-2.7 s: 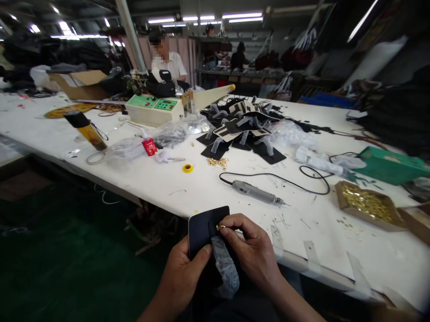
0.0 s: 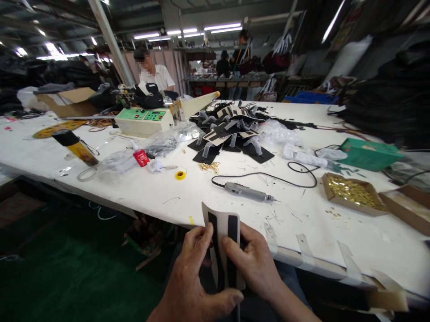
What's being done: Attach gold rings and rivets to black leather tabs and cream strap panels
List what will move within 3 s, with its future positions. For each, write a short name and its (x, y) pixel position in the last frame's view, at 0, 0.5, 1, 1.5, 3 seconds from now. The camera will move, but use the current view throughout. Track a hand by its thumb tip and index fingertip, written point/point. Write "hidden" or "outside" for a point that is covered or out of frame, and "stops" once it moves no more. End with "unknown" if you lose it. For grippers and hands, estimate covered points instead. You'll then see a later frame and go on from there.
black and cream leather panel with wrapped handle: (224, 259) (242, 258) (245, 253) (239, 258) (235, 248)
left hand: (227, 276)/(212, 225) (233, 222)/(220, 199) (239, 219)/(231, 205) (243, 219)/(238, 205) (242, 220)/(244, 216)
right hand: (224, 236)/(221, 240) (244, 228)/(239, 228) (248, 226)/(242, 226) (248, 218)/(251, 223) (249, 220)/(250, 222)

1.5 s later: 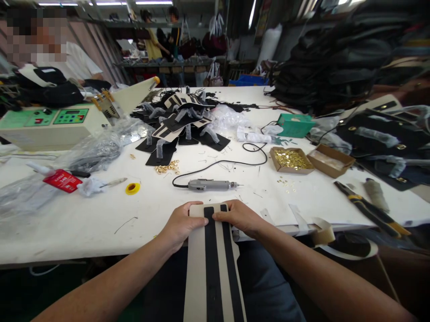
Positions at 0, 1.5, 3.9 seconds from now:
black and cream leather panel with wrapped handle: (214, 264) (210, 251) (214, 244)
left hand: (210, 220)/(204, 204) (211, 217)/(213, 212) (209, 218)/(211, 211)
right hand: (214, 217)/(219, 220) (217, 216)/(219, 217) (289, 193)/(291, 200)

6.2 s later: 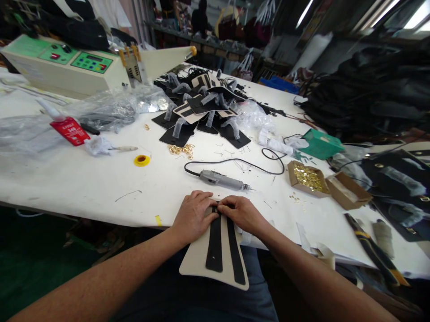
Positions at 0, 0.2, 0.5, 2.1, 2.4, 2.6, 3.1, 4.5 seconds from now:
grey corded electric screwdriver: (224, 181) (224, 181) (222, 179) (246, 187) stops
left hand: (216, 213)/(217, 205) (217, 214)/(217, 206) (217, 213)/(217, 206) (217, 213)/(217, 205) (217, 212)/(216, 207) (217, 212)/(216, 207) (217, 214)/(216, 207) (175, 224)/(170, 212)
right hand: (220, 206)/(218, 211) (227, 191)/(227, 185) (225, 185)/(224, 176) (215, 193)/(223, 200) unknown

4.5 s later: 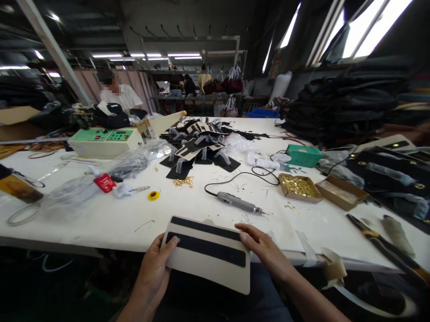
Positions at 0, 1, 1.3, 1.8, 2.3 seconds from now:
black and cream leather panel with wrapped handle: (207, 253) (174, 257) (168, 265) (174, 262) (197, 293)
small gold ring: hidden (190, 186) (190, 184) (184, 237) (206, 277)
left hand: (179, 237)/(176, 231) (169, 244)/(173, 243) (161, 240)/(167, 240) (167, 269)/(175, 268) (189, 302)/(201, 296)
right hand: (241, 229)/(234, 225) (189, 188)/(189, 186) (188, 185)/(188, 187) (184, 237)/(183, 241) (206, 281)/(203, 283)

